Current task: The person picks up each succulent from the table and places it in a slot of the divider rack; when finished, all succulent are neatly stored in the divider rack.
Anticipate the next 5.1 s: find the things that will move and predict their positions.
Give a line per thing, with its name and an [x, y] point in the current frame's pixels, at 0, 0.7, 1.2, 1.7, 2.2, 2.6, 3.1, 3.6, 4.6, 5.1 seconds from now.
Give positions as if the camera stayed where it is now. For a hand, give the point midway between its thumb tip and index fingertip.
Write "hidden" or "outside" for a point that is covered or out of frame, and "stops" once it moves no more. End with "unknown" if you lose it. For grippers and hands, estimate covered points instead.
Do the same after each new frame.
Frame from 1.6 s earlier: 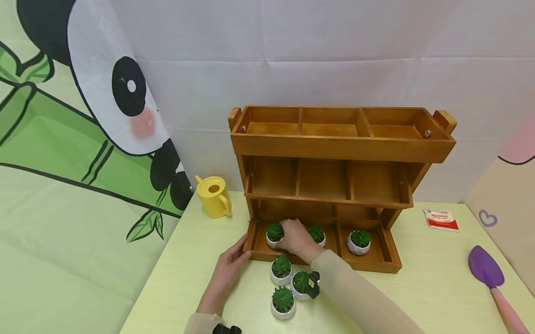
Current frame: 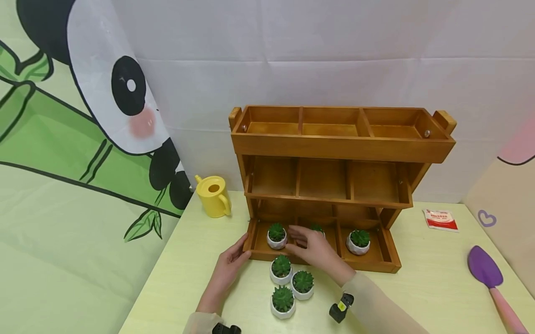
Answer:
small succulent in white pot: [303, 285] [303, 285] [303, 285] [303, 285] [303, 285] [303, 285] [303, 284] [303, 284] [307, 280] [305, 263]
right hand: [280, 236] [290, 249] [296, 263] [297, 273] [299, 280] [294, 281] [291, 279] [292, 281] [296, 276] [295, 259]

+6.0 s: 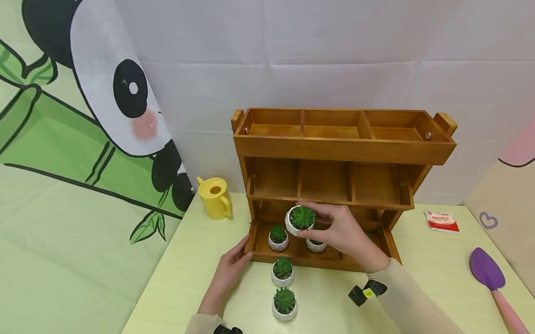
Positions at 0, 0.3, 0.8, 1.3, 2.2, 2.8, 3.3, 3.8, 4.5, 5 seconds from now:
small succulent in white pot: [301, 220] [296, 202] [287, 181] [275, 175] [269, 176] [271, 177] [273, 179] [275, 182] stops
right hand: [291, 219] [286, 202] [277, 182] [264, 175] [259, 175] [262, 179] [265, 182] [266, 185] [269, 185] [278, 190]

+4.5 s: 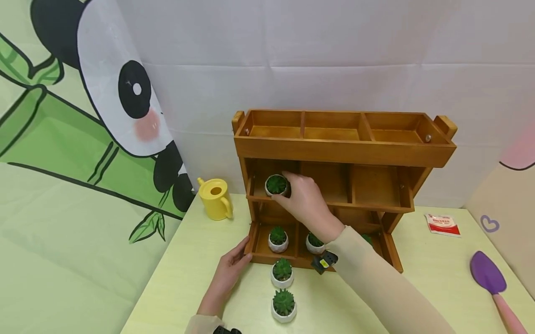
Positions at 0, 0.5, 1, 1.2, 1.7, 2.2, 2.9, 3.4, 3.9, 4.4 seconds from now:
right hand: [269, 187] [278, 191] [282, 209] [283, 219] [284, 242] [282, 258] [283, 271] [287, 286] [282, 301] [275, 302]

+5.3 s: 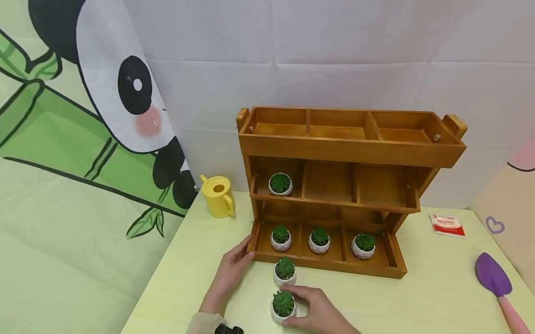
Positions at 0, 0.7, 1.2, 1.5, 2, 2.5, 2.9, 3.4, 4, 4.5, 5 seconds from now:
spiky succulent in white pot: [283, 306] [284, 306] [286, 307] [289, 304] [300, 288] [312, 267] [320, 249] [330, 225] [333, 195] [332, 184] [328, 183]
right hand: [273, 300] [274, 301] [276, 302] [278, 299] [290, 286] [302, 265] [310, 248] [321, 224] [323, 197] [323, 183] [318, 182]

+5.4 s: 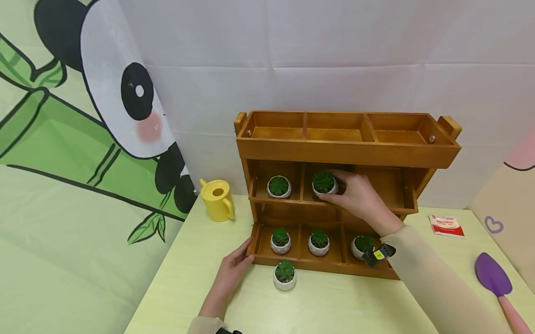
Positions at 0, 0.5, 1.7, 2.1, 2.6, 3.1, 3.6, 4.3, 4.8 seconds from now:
right hand: [314, 184] [314, 185] [317, 189] [326, 193] [332, 206] [317, 231] [301, 255] [291, 269] [286, 275]

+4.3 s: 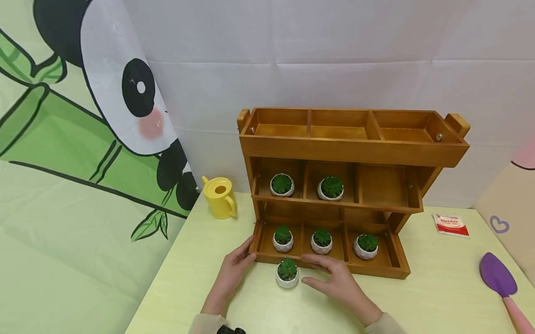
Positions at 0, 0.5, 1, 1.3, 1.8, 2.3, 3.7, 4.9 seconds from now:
small succulent in white pot: [288, 273] [288, 273] [285, 274] [282, 276] [281, 277] [280, 278] [302, 271] [352, 237]
right hand: [294, 267] [288, 274] [282, 272] [276, 274] [270, 276] [268, 275] [292, 270] [340, 237]

